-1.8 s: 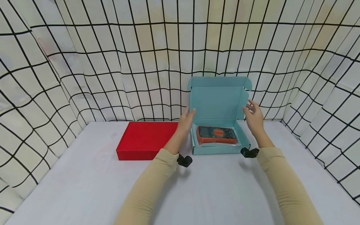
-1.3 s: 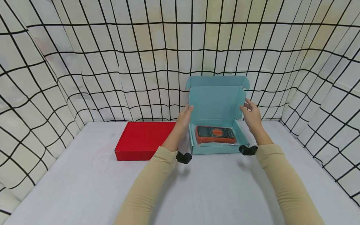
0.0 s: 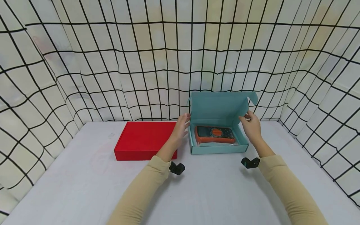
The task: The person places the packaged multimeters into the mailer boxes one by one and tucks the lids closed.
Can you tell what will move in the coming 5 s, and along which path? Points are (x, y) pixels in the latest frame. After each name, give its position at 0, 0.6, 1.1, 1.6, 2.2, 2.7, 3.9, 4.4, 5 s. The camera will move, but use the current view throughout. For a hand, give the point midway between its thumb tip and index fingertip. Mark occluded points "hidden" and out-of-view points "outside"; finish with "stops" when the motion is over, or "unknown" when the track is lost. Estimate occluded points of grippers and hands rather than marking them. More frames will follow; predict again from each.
light blue mailer box: (219, 123) (219, 123) (219, 123) (219, 125) (219, 125) (219, 124) (219, 127) (219, 130) (219, 132)
left hand: (182, 114) (182, 114) (182, 113) (180, 110) (183, 101) (186, 99) (186, 108) (187, 114) (188, 119)
right hand: (235, 112) (235, 114) (235, 115) (241, 120) (247, 108) (244, 99) (240, 108) (239, 114) (239, 119)

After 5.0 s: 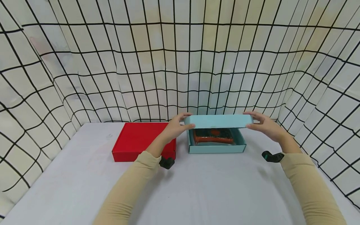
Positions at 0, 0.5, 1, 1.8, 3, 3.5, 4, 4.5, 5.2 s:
left hand: (186, 120) (187, 125) (187, 128) (189, 134) (188, 143) (191, 145) (193, 147) (193, 148) unknown
right hand: (237, 120) (237, 124) (236, 128) (234, 134) (232, 142) (230, 143) (229, 144) (230, 145) (238, 150)

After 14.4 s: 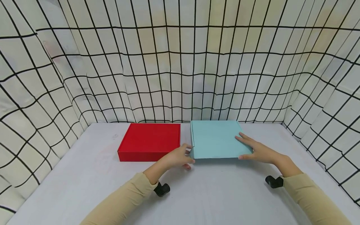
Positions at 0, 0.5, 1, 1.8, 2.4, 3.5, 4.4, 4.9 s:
left hand: (187, 155) (188, 153) (188, 153) (189, 149) (196, 141) (200, 145) stops

